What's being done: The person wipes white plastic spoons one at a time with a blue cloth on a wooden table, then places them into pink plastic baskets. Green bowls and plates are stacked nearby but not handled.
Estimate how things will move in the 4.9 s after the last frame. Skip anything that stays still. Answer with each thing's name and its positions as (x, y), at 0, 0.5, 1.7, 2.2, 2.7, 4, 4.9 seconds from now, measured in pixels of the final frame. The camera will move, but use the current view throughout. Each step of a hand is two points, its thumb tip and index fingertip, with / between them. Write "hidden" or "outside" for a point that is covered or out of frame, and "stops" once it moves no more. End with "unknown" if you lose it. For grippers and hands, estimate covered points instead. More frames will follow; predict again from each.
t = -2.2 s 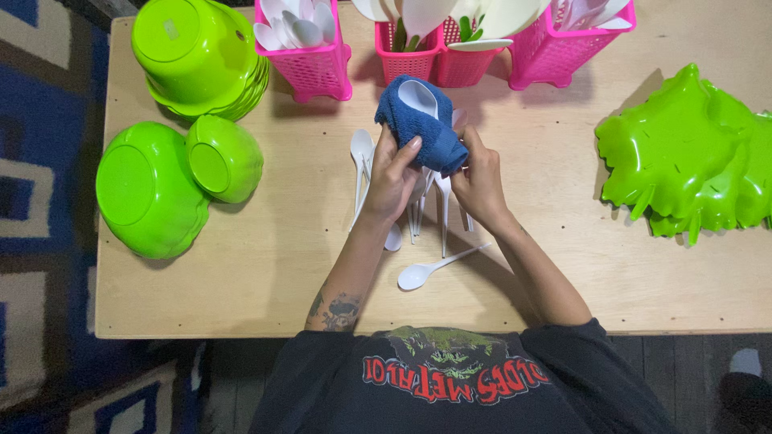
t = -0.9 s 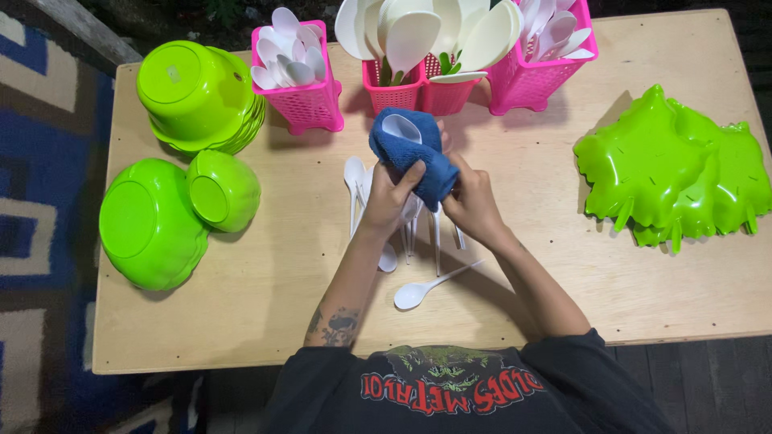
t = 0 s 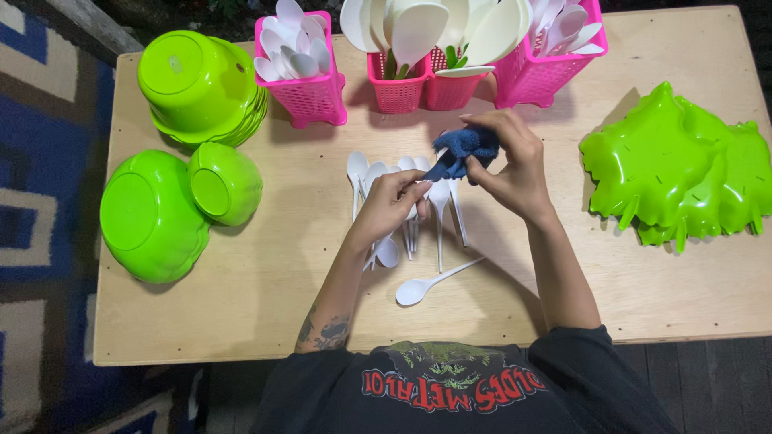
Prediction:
blue cloth: (466, 149) (439, 135) (460, 168) (467, 154) (463, 152) (466, 118) (451, 146)
white plastic spoon: (437, 176) (413, 174) (438, 164) (445, 160) (429, 164) (429, 158) (438, 148)
left hand: (429, 184)/(435, 181) (406, 182)/(404, 184) (423, 189)/(436, 157) (432, 183)/(444, 165) (415, 183)/(427, 161) (419, 178)/(425, 161) (429, 172)/(443, 183)
right hand: (472, 159)/(469, 121) (428, 182)/(409, 157) (458, 166)/(455, 148) (454, 165)/(451, 156) (463, 156)/(473, 143) (464, 131)/(461, 120) (444, 151)/(447, 119)

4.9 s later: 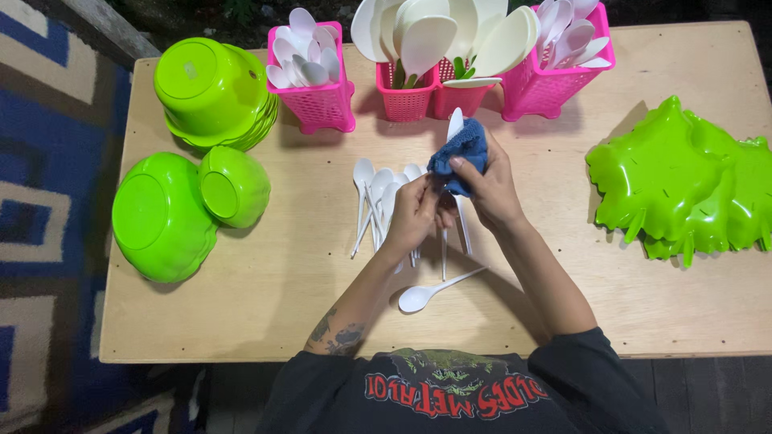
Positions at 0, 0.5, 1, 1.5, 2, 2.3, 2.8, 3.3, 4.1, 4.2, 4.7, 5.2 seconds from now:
blue cloth: (461, 154) (461, 167) (466, 168) (464, 175) (455, 226) (476, 200) (426, 166) (435, 174) (425, 220) (418, 230) (428, 159) (425, 189)
white plastic spoon: (448, 157) (462, 147) (466, 148) (464, 153) (433, 192) (381, 161) (412, 193) (416, 195) (404, 178) (391, 169) (419, 191) (409, 182)
left hand: (438, 180)/(451, 191) (442, 190)/(448, 194) (448, 195)/(451, 191) (451, 199)/(451, 193) (418, 179)/(431, 148) (356, 145)/(355, 110) (388, 152)/(419, 116) (380, 153)/(435, 116) (402, 136)/(386, 100) (387, 127)/(375, 101) (375, 149)/(409, 104) (373, 137)/(400, 123)
right hand: (454, 159)/(457, 129) (452, 164)/(447, 141) (453, 163)/(452, 144) (452, 168)/(450, 156) (442, 230)/(432, 227) (468, 205)/(461, 175) (416, 173)/(420, 153) (427, 185)/(427, 168) (416, 223)/(419, 203) (410, 238)/(410, 218) (423, 166)/(424, 146) (417, 218)/(410, 200)

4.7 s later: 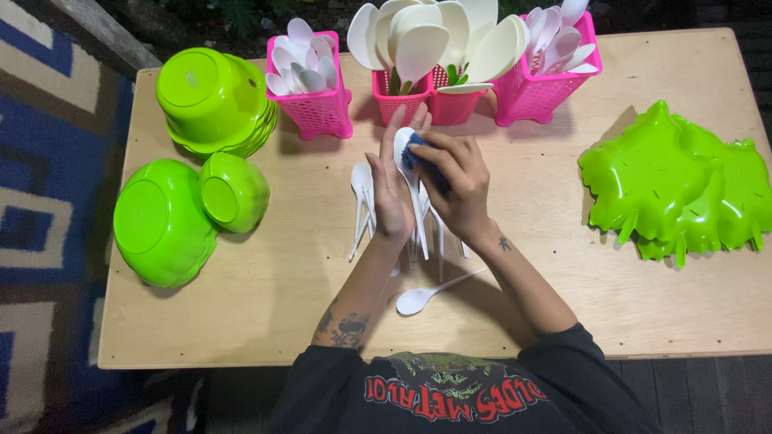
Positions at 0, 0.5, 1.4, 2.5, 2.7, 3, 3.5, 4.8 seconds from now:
blue cloth: (422, 159) (419, 190) (474, 184) (493, 180) (493, 180) (493, 180) (475, 180) (500, 155)
white plastic spoon: (414, 190) (404, 183) (407, 175) (577, 59) (559, 54) (567, 49) hidden hidden
left hand: (370, 150)/(402, 106) (368, 139)/(394, 125) (407, 146)/(406, 117) (435, 155)/(445, 137) (434, 162)/(436, 154) (435, 186)/(419, 180) (433, 188)/(422, 188) (449, 167)/(435, 155)
right hand: (417, 166)/(417, 146) (412, 218)/(405, 200) (458, 192)/(462, 169) (585, 36)/(591, 36) (561, 59)/(567, 53) (548, 85)/(552, 83) (468, 202)/(480, 169) (497, 156)/(497, 138)

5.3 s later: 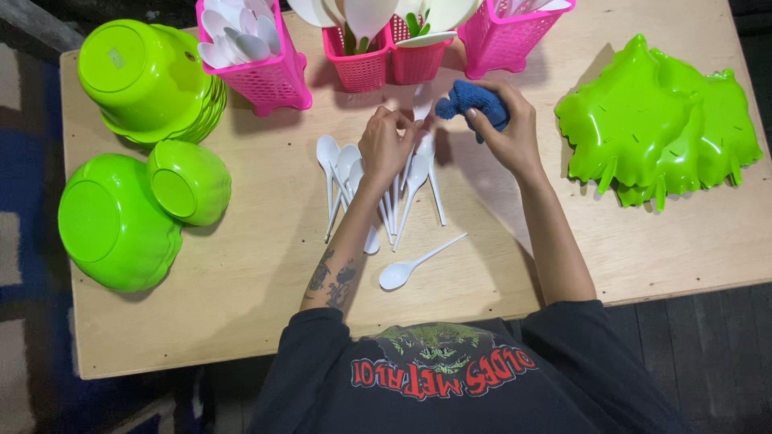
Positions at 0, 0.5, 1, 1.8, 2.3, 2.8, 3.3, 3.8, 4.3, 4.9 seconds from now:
blue cloth: (474, 107) (444, 104) (390, 114) (410, 100) (411, 107) (398, 111) (418, 102) (421, 101) (411, 116) (408, 105)
white plastic spoon: (415, 130) (394, 123) (380, 122) (391, 123) (388, 122) (376, 118) (393, 134) (390, 133) (390, 124) (402, 135)
left hand: (421, 126)/(407, 132) (399, 118)/(394, 105) (378, 131)/(379, 97) (386, 133)/(392, 114) (386, 131)/(394, 108) (373, 128)/(383, 99) (386, 145)/(393, 127) (382, 143)/(393, 127) (392, 148)/(395, 114) (393, 153)/(403, 134)
right hand: (470, 112)/(475, 88) (448, 131)/(436, 99) (382, 146)/(384, 102) (405, 123)/(394, 104) (402, 124)/(394, 108) (400, 130)/(388, 111) (415, 117)/(405, 98) (419, 119)/(413, 97) (404, 133)/(400, 112) (411, 126)/(398, 108)

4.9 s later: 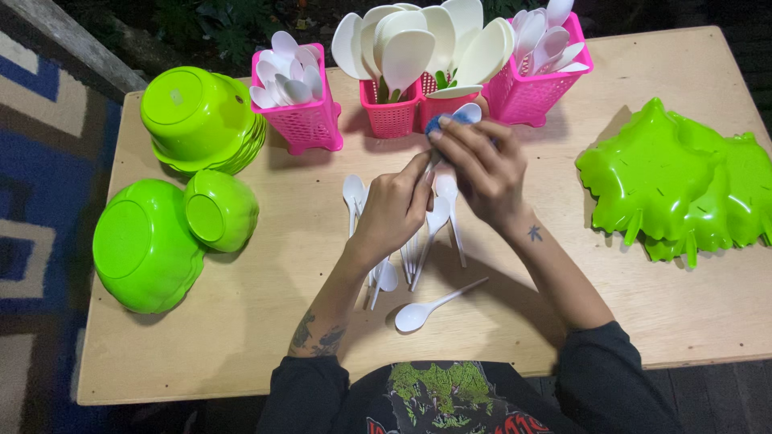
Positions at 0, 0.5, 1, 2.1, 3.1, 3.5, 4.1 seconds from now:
blue cloth: (446, 125) (470, 115) (458, 123) (474, 116) (461, 124) (476, 129) (432, 155)
white plastic spoon: (434, 159) (425, 151) (407, 143) (423, 152) (426, 148) (427, 156) (418, 126)
left hand: (426, 174)/(436, 158) (417, 164)/(422, 151) (411, 156)/(408, 138) (417, 167)/(414, 152) (422, 167)/(417, 152) (429, 170)/(425, 148) (402, 158)/(418, 107)
right hand: (446, 148)/(436, 130) (467, 123)/(462, 97) (447, 137)/(444, 121) (465, 120)/(466, 101) (444, 146)/(447, 132) (472, 138)/(467, 120) (423, 179)/(412, 160)

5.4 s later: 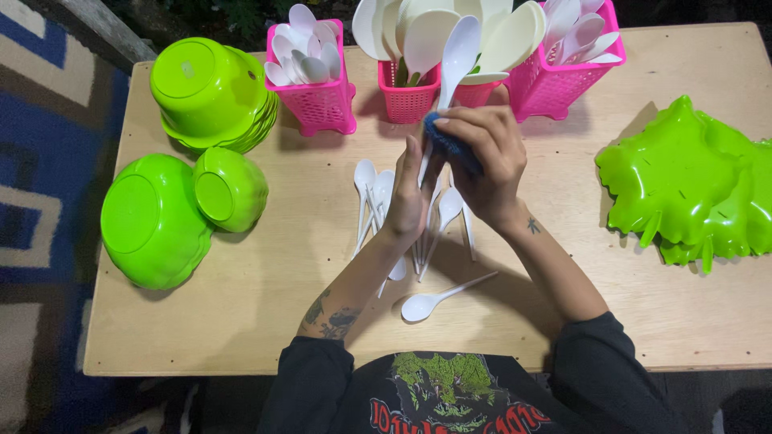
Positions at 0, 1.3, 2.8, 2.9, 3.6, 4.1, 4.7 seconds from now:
blue cloth: (449, 136) (434, 110) (468, 122) (477, 117) (497, 97) (476, 111) (475, 120)
white plastic spoon: (439, 111) (434, 118) (433, 127) (441, 130) (467, 133) (465, 113) (458, 131)
left hand: (408, 136)/(443, 108) (426, 141)/(431, 114) (433, 137)/(436, 133) (440, 139)/(443, 137) (460, 159)/(474, 173) (458, 158)/(461, 158) (470, 170)/(460, 169)
right hand: (443, 138)/(446, 121) (439, 137)/(428, 112) (454, 114)/(468, 92) (460, 106)/(477, 82) (476, 86)/(495, 60) (456, 112)/(480, 80) (456, 109)/(475, 86)

